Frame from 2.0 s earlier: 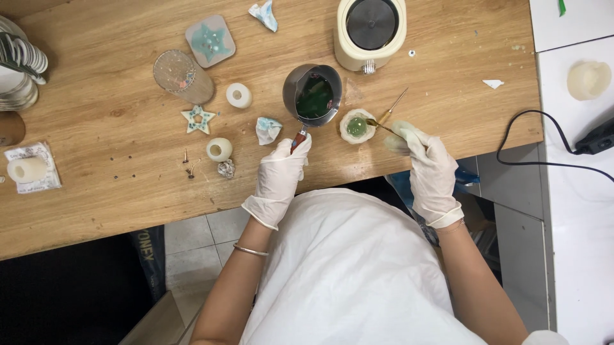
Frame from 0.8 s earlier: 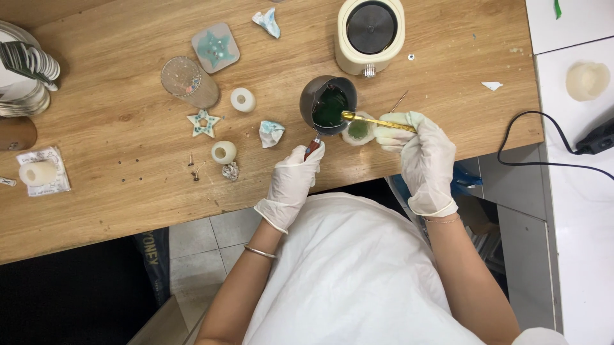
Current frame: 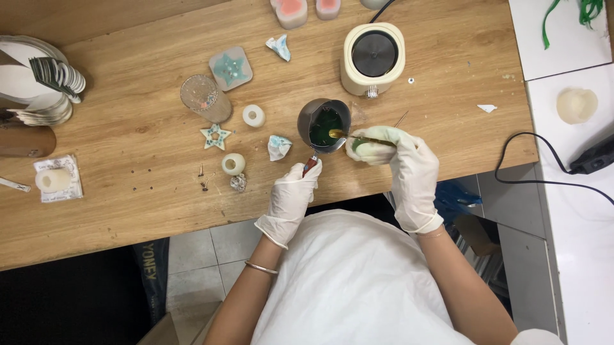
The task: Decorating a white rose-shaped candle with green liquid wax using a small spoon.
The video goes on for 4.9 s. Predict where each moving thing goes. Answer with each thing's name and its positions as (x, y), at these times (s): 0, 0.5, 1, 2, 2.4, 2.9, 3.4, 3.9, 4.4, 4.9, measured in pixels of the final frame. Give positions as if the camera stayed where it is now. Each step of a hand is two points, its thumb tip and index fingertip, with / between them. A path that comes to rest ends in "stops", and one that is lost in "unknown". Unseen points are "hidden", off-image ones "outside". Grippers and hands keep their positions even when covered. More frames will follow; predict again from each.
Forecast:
small metal pouring pot with wooden handle: (324, 126) (330, 125) (324, 123) (330, 129) (335, 129) (334, 127) (323, 125) (325, 126) (339, 131) (341, 131)
small gold spoon: (363, 139) (353, 134) (384, 136) (363, 134) (356, 140) (358, 138) (393, 146) (395, 150) (360, 140) (366, 142)
left hand: (320, 167)/(316, 179) (325, 165)/(319, 179) (319, 163)/(316, 178) (325, 170)/(318, 181) (329, 170)/(320, 182) (328, 169)/(321, 181) (319, 163)/(314, 179) (320, 165)/(316, 180) (331, 173)/(322, 185) (333, 174)/(323, 185)
right hand: (401, 130)/(377, 133) (385, 123)/(365, 126) (422, 129)/(403, 128) (400, 124)/(379, 127) (390, 126)/(370, 130) (396, 126)/(381, 125) (431, 138)/(415, 136) (421, 148)/(409, 148) (401, 129)/(379, 131) (401, 133)/(386, 133)

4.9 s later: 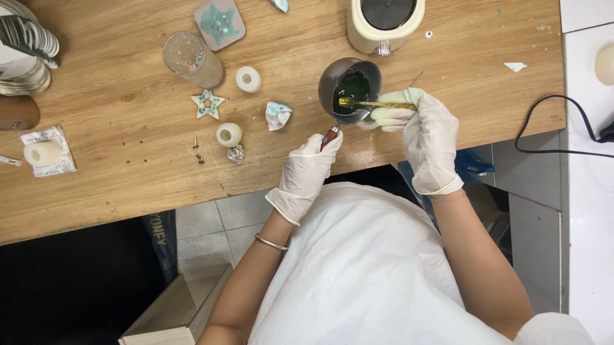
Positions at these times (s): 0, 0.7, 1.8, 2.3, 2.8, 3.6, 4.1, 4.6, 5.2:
small metal pouring pot with wooden handle: (349, 91) (321, 89) (344, 90) (346, 94) (322, 90) (328, 85) (347, 85) (350, 86) (321, 85)
small gold spoon: (377, 103) (401, 109) (371, 106) (380, 108) (406, 110) (402, 102) (370, 102) (378, 100) (410, 107)
left hand: (340, 140)/(329, 153) (320, 134)/(315, 150) (337, 139)/(327, 151) (338, 143)/(327, 153) (320, 133)/(316, 150) (324, 131)/(320, 147) (339, 135)/(329, 147) (343, 136)/(334, 148) (319, 130)/(317, 145)
right hand: (418, 91)/(400, 92) (439, 96)/(422, 96) (410, 94)/(386, 98) (423, 95)/(404, 96) (447, 100)/(431, 98) (448, 97)/(434, 96) (411, 90)/(392, 93) (422, 87)/(405, 86) (447, 99)/(435, 97)

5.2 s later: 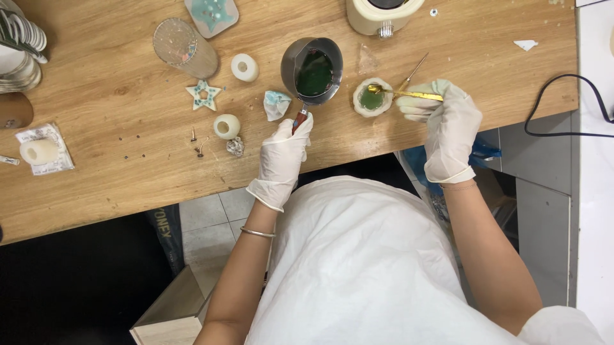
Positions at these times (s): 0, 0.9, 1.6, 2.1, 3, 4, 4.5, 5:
small metal pouring pot with wooden handle: (312, 72) (323, 72) (345, 70) (318, 67) (346, 71) (365, 75) (345, 75) (341, 80)
small gold spoon: (406, 93) (391, 87) (377, 90) (406, 98) (397, 90) (413, 94) (424, 99) (420, 98)
left hand: (311, 119)/(309, 135) (319, 120)/(316, 139) (337, 121)/(330, 136) (317, 116)/(314, 131) (337, 122)/(329, 136) (350, 125)/(337, 139) (343, 123)/(337, 140) (344, 129)/(339, 143)
right hand: (444, 83)/(431, 82) (442, 82)/(409, 79) (426, 77)/(402, 76) (451, 90)/(432, 89) (455, 80)/(427, 79) (465, 86)/(441, 85) (466, 84)/(450, 89) (468, 72)/(445, 78)

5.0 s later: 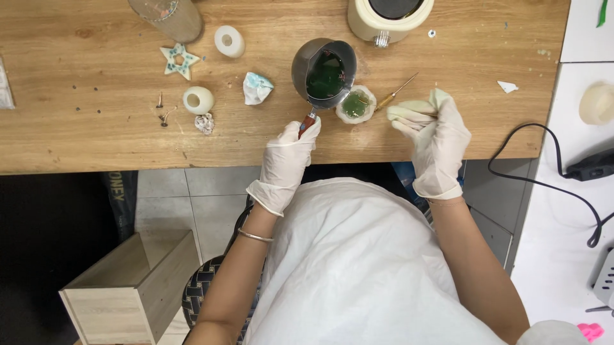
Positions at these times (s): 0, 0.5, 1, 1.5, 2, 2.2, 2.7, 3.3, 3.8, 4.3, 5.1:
small metal pouring pot with wooden handle: (324, 75) (333, 77) (332, 82) (312, 78) (316, 81) (324, 79) (342, 82) (313, 77) (301, 78) (297, 81) (318, 80)
small gold spoon: (397, 109) (365, 92) (373, 96) (397, 105) (402, 103) (389, 93) (367, 96) (401, 98) (381, 88) (375, 84) (388, 81)
left hand: (318, 126)/(311, 139) (325, 131)/(316, 142) (323, 134)/(313, 141) (309, 128)/(304, 141) (314, 132)/(305, 140) (320, 132)/(311, 142) (332, 135)/(319, 143) (313, 127)/(306, 139) (307, 125)/(304, 140) (307, 129)/(304, 141) (321, 131)/(317, 140)
right hand: (445, 94)/(423, 95) (411, 78)/(391, 80) (420, 82)/(397, 85) (440, 92)/(417, 96) (449, 81)/(428, 81) (444, 73)/(410, 80) (414, 79)/(398, 85) (443, 80)/(423, 85) (415, 81)/(408, 90) (405, 61)/(392, 73) (431, 54)/(415, 61)

